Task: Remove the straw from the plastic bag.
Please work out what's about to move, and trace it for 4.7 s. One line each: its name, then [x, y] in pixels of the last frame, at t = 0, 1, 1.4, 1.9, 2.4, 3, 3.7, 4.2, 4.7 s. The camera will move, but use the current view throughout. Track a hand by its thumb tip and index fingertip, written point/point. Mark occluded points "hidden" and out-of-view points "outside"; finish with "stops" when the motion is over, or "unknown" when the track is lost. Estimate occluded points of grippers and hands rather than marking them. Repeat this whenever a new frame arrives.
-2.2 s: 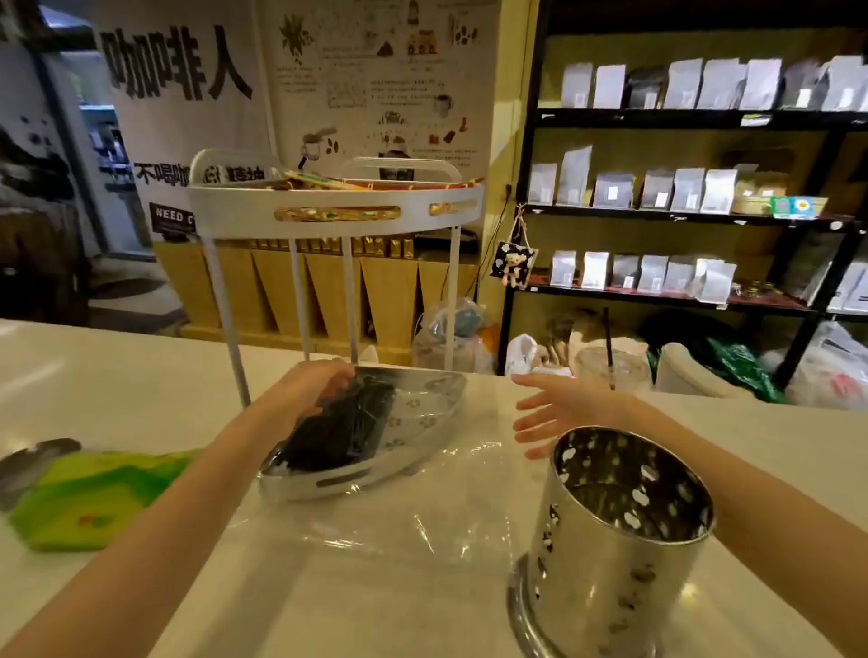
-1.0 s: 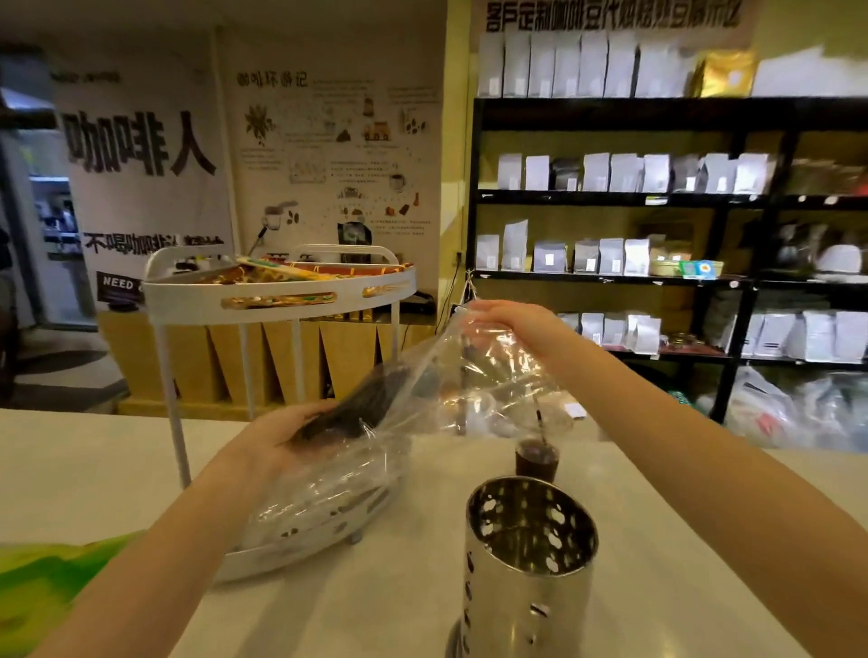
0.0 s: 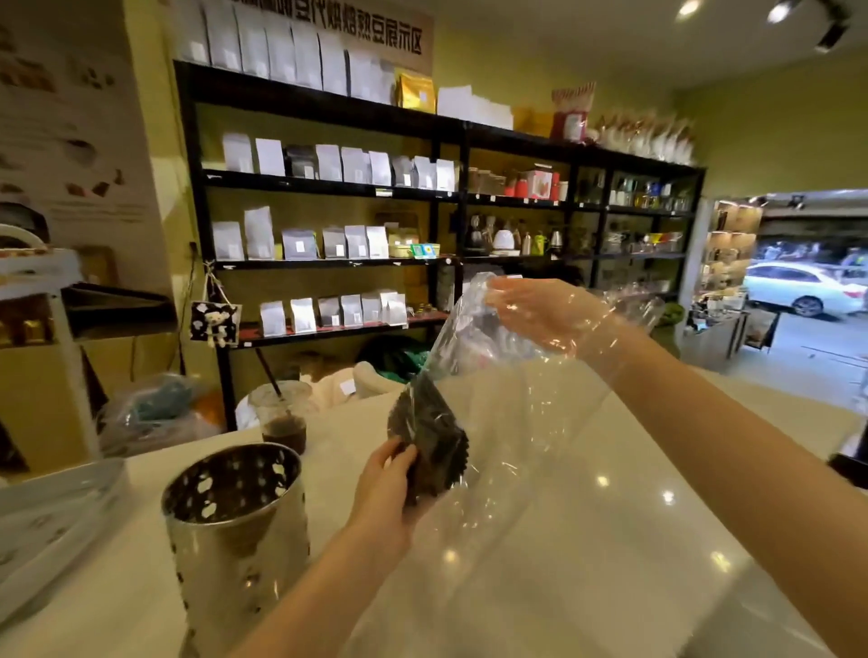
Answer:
clear plastic bag: [502, 421] [474, 562] [482, 568] [480, 570] [480, 575] [488, 588] [485, 570] [475, 548] [475, 567]
bundle of black straws: [430, 437] [392, 539] [400, 538] stops
left hand: [415, 448]/[413, 435] [408, 558]/[393, 525] [433, 592]/[437, 549] [432, 630]/[442, 569] [437, 637]/[442, 570] [444, 632]/[445, 568] [601, 632]/[612, 609] [594, 587]/[580, 548] [599, 614]/[587, 561]
right hand: [494, 291]/[483, 282] [524, 490]/[525, 470] [454, 640]/[437, 637] outside outside outside [603, 619]/[565, 583] [607, 615]/[588, 619] [639, 641]/[631, 657]

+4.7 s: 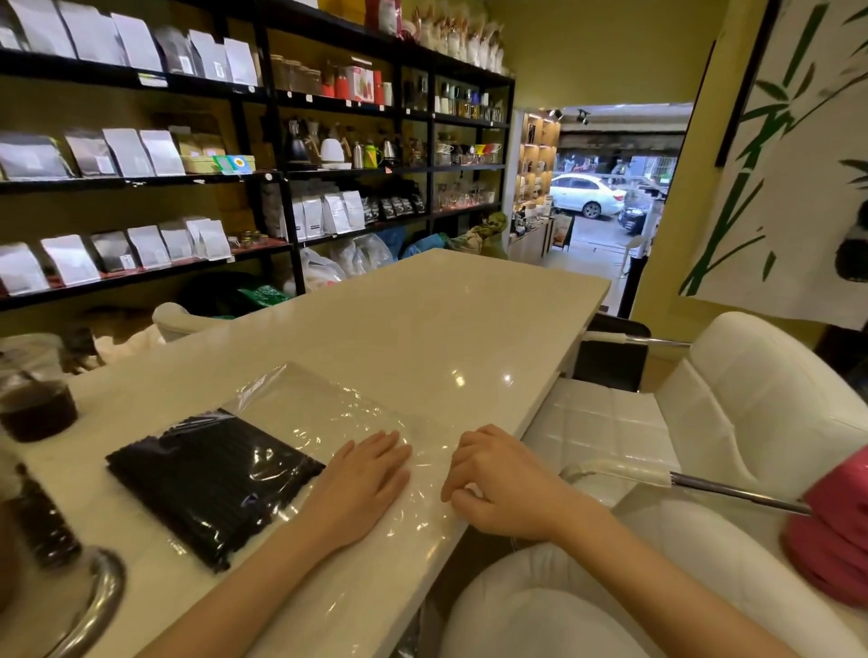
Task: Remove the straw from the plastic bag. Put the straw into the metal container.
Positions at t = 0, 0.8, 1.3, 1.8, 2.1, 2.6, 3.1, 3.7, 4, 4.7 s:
clear plastic bag: [301, 475] [319, 503] [324, 494] [333, 464] [307, 386] [216, 293] outside outside outside outside
bundle of black straws: [214, 478] [222, 475] [233, 472] [227, 460] [190, 439] [71, 349] outside outside outside outside
left hand: [418, 474]/[416, 436] [230, 499]/[194, 467] [188, 493]/[175, 481] [193, 482]/[191, 472] [178, 452]/[193, 461] [42, 337]/[146, 322] outside outside outside outside
right hand: [449, 483]/[449, 498] [329, 408]/[345, 387] [349, 409]/[353, 406] [274, 348]/[291, 349] [189, 265]/[207, 272] [14, 30]/[38, 53] outside outside outside outside

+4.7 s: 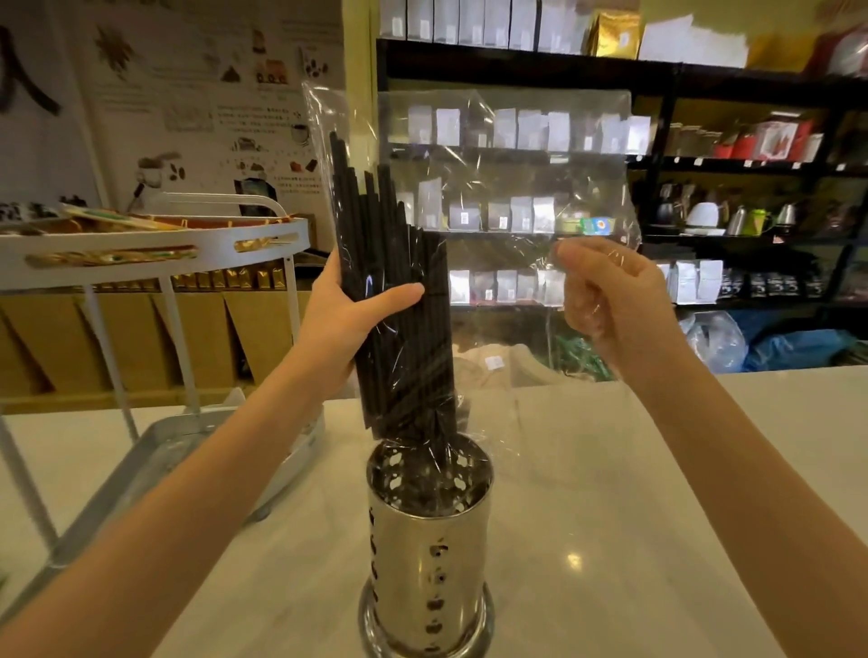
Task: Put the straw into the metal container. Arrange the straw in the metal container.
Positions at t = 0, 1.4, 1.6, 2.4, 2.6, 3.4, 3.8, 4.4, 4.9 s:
clear plastic bag: [475, 265] [472, 232] [487, 181] [479, 191] [478, 169] [512, 80] [601, 56] [678, 417] [688, 646]
bundle of black straws: [399, 312] [426, 453] stops
left hand: [418, 290]/[392, 241] [399, 224]/[401, 199] [382, 193]/[404, 184] [359, 279]/[456, 340] [373, 291]/[473, 353] [344, 203]/[448, 245] [432, 234]/[452, 201] [611, 448]/[595, 342] outside
right hand: [555, 251]/[554, 261] [518, 285]/[495, 257] [539, 246]/[518, 212] [519, 261]/[499, 228] [525, 241]/[505, 215] [559, 144]/[544, 98] [643, 116]/[633, 106] [729, 338]/[745, 375] [718, 494]/[737, 519]

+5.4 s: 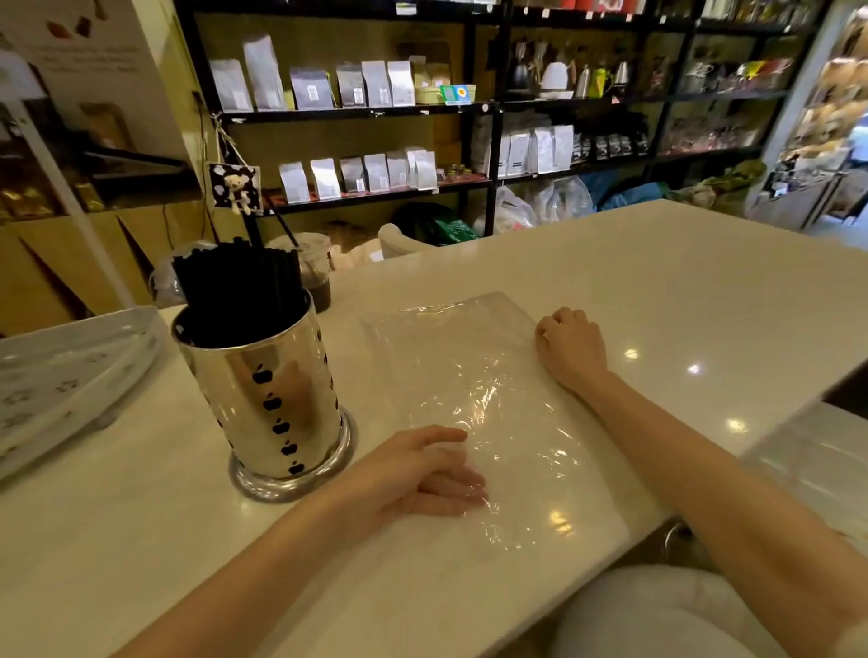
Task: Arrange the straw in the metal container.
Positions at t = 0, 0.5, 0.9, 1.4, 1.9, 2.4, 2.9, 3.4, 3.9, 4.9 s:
clear plastic bag: [481, 414] [389, 382] stops
single black straw: hidden hidden hidden hidden hidden hidden hidden [223, 140] [175, 134] hidden
left hand: [471, 461]/[477, 438] [370, 300]/[383, 259] [241, 276]/[188, 223] [240, 275]/[236, 242] [239, 302]/[257, 258] [242, 331]/[246, 238] [251, 299]/[267, 250] [189, 229]/[253, 228] [8, 180]/[22, 150] [172, 256]/[200, 233]
right hand: [549, 331]/[546, 327] [373, 257]/[372, 236] [235, 293]/[228, 259] [239, 284]/[215, 247] [236, 300]/[184, 246] [266, 319]/[245, 248] [269, 275]/[237, 244] outside [329, 94]/[316, 78] [302, 291]/[275, 272]

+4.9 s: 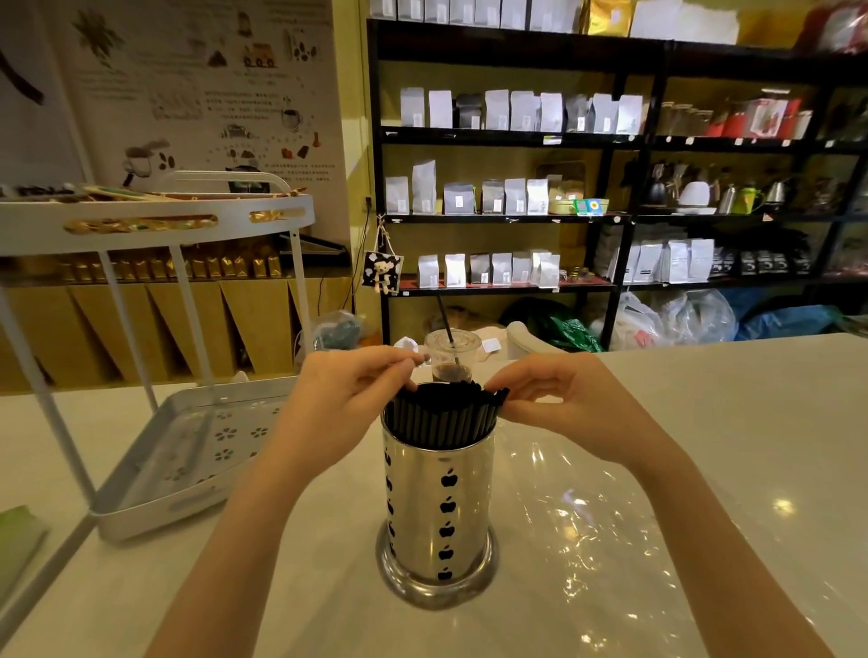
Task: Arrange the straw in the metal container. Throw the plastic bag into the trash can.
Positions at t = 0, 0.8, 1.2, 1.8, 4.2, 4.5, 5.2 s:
clear plastic bag: [610, 543] [610, 543] [610, 543] [610, 543] [610, 543] [610, 543] [662, 599]
single black straw: hidden [511, 266] [405, 307] [393, 386] hidden hidden hidden
left hand: [407, 363]/[428, 346] [430, 363]/[447, 334] [312, 305]/[306, 273] [388, 339]/[399, 306] [399, 374]/[403, 353] [411, 358]/[411, 327] [608, 547]/[574, 500]
right hand: [495, 405]/[479, 387] [601, 174]/[608, 140] [519, 316]/[515, 305] [497, 401]/[482, 385] [420, 452]/[416, 387] [425, 453]/[431, 376] [716, 511]/[719, 499]

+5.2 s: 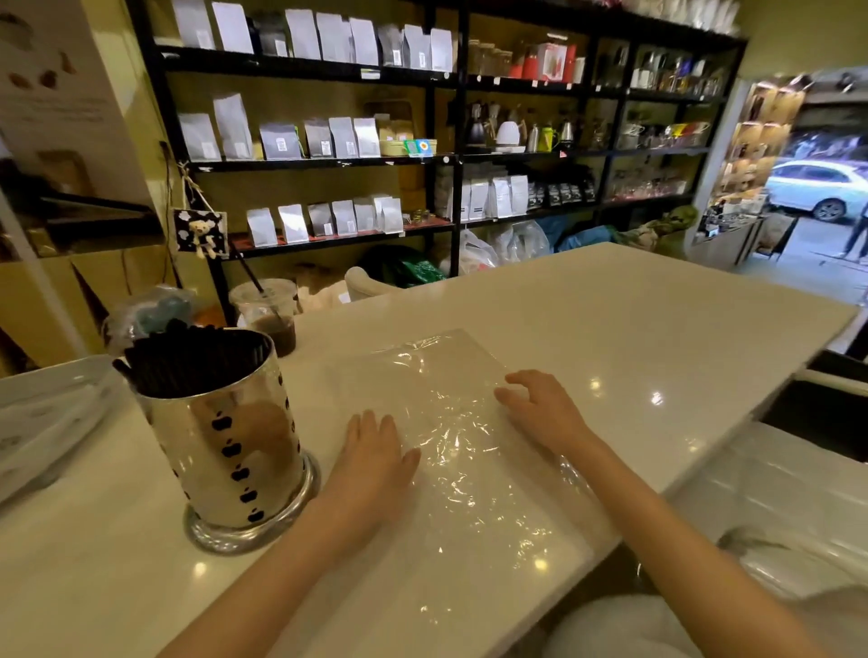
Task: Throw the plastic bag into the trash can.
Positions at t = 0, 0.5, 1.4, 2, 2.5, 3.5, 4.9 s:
clear plastic bag: [454, 468] [465, 463] [518, 436] [525, 413] [506, 382] outside outside
left hand: [413, 442]/[388, 413] [406, 451]/[388, 398] [427, 344]/[419, 310] [491, 317]/[477, 275] [447, 380]/[442, 335] outside outside
right hand: [498, 389]/[503, 380] [498, 408]/[521, 387] [618, 341]/[616, 323] [548, 362]/[542, 343] [565, 345]/[552, 340] outside outside

